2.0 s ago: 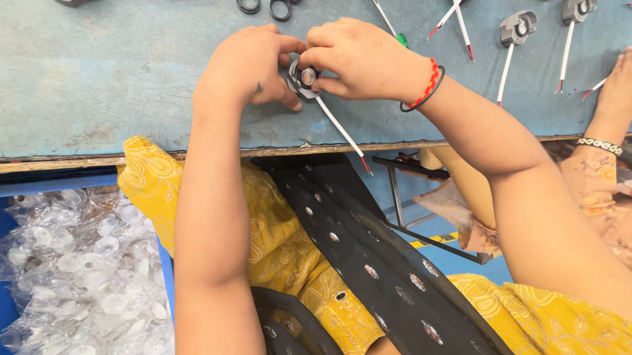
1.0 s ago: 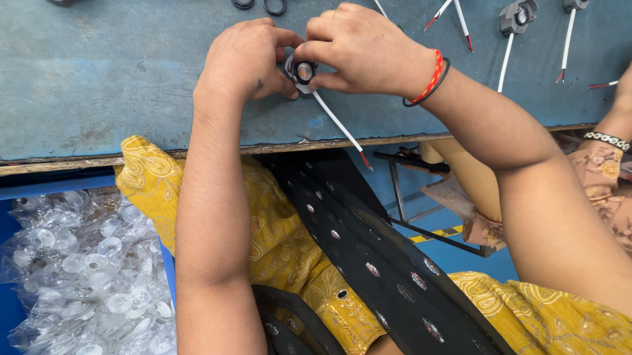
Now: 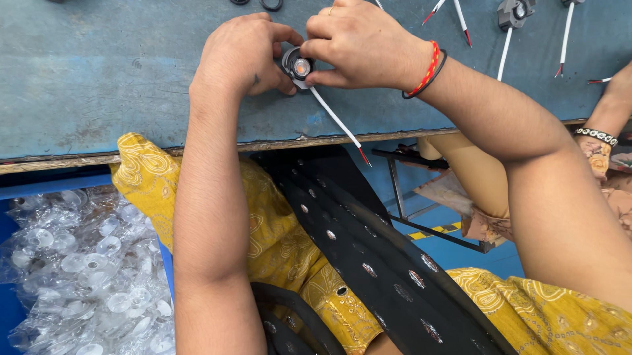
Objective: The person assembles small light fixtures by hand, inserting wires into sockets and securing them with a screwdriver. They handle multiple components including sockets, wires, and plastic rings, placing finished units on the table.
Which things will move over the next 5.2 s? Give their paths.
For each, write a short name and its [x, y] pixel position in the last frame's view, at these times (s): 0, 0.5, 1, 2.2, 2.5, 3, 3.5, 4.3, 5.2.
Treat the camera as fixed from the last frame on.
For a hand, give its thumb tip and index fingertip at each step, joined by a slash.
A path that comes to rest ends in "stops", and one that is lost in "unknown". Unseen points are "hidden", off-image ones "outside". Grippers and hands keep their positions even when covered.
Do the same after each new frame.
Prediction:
black ring with clear lens: [302, 67] [301, 66] [303, 67] [303, 69] [304, 70] [303, 67] [350, 99] [389, 119] [395, 98]
left hand: [289, 98]/[295, 41] [287, 97]/[294, 43] [289, 96]/[292, 36] [290, 96]/[290, 44] [287, 98]/[291, 48] [288, 97]/[297, 42] [358, 122]/[365, 71] [392, 136]/[395, 93] [398, 102]/[400, 79]
right hand: [310, 80]/[309, 55] [313, 80]/[313, 55] [313, 81]/[304, 60] [314, 75]/[297, 67] [316, 81]/[297, 69] [318, 86]/[315, 74] [371, 97]/[360, 94] [403, 141]/[396, 143] [394, 108]/[384, 108]

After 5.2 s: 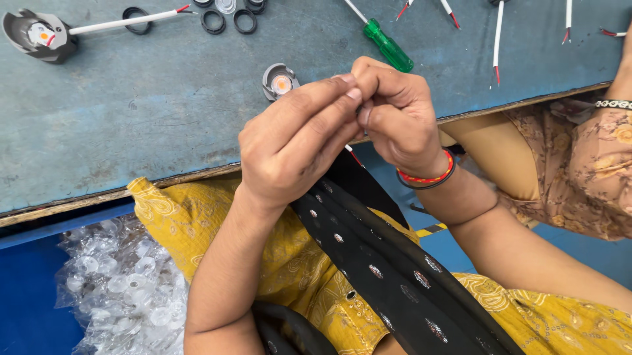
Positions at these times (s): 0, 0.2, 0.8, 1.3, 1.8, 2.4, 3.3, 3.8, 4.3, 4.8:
black ring with clear lens: [359, 106] [356, 108] [360, 113] [354, 113] [271, 58] [234, 87] [246, 101] [240, 105] [242, 106] [262, 111]
green-handled screwdriver: [374, 32] [374, 32] [374, 32] [374, 32] [366, 27] [336, 116] [341, 158] [337, 162] [334, 159] [358, 145]
left hand: [359, 112]/[351, 92] [357, 111]/[346, 88] [364, 117]/[351, 95] [352, 119]/[343, 94] [266, 50]/[272, 41] [197, 47]/[238, 79] [208, 67]/[247, 96] [208, 63]/[245, 101] [209, 62]/[247, 100] [230, 64]/[269, 98]
right hand: [364, 114]/[355, 115] [371, 116]/[356, 116] [371, 115]/[363, 120] [370, 118]/[359, 116] [370, 36]/[374, 19] [344, 129]/[336, 97] [352, 170]/[349, 140] [348, 171]/[347, 145] [346, 168]/[345, 142] [369, 151]/[372, 125]

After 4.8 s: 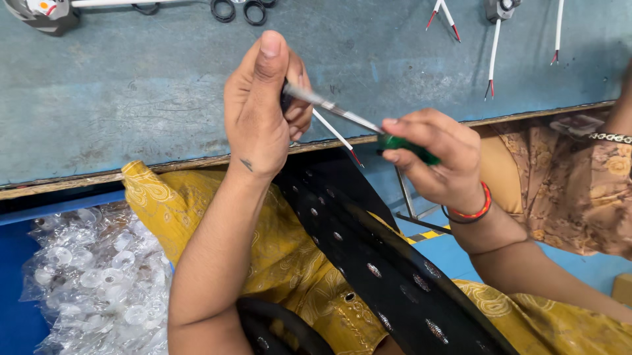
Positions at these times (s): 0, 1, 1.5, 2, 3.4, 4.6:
grey light housing with white wire: [320, 117] [320, 117] [320, 117] [320, 117] hidden [287, 67]
black ring with clear lens: [285, 96] [287, 89] [276, 92] [288, 79] [324, 100] [296, 58]
green-handled screwdriver: [389, 137] [390, 139] [385, 56] outside stops
left hand: [261, 42]/[291, 83] [266, 37]/[290, 88] [240, 38]/[284, 86] [265, 38]/[281, 49] [312, 63]/[316, 55] [276, 106]/[265, 34]
right hand: [383, 147]/[391, 121] [385, 150]/[391, 128] [383, 70]/[392, 41] [348, 64]/[351, 44] [317, 122]/[337, 77] [309, 69]/[301, 45]

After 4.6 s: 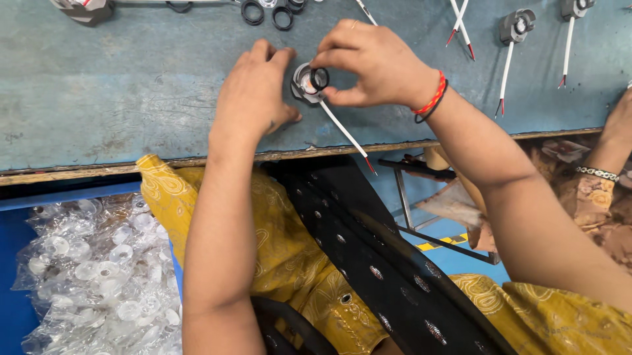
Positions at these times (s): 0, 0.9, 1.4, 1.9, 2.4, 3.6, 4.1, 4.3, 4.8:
left hand: [292, 121]/[288, 55] [300, 116]/[294, 60] [304, 111]/[300, 61] stops
right hand: [327, 89]/[322, 67] [324, 92]/[307, 71] [321, 86]/[308, 70] [316, 89]/[312, 69] [320, 87]/[312, 70] [314, 89]/[317, 61] [315, 86]/[321, 64] [322, 85]/[313, 71] [321, 85]/[311, 65]

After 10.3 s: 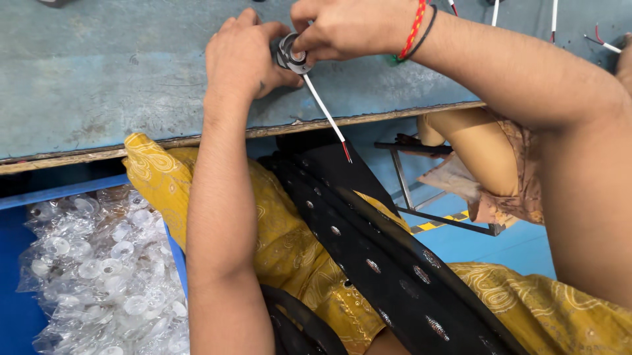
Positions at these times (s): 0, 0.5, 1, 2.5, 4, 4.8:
grey light housing with white wire: [292, 58] [287, 56] [292, 44] [292, 53] [340, 71] [296, 63]
black ring with clear lens: [296, 52] [295, 50] [299, 39] hidden [366, 78] [311, 64]
left hand: [293, 85]/[283, 33] [295, 83]/[283, 33] [302, 72]/[287, 28] [301, 70]/[285, 36] [365, 112]/[364, 29] [258, 32]/[297, 29]
right hand: [311, 67]/[300, 53] [302, 61]/[292, 46] [296, 45]/[299, 33] unknown

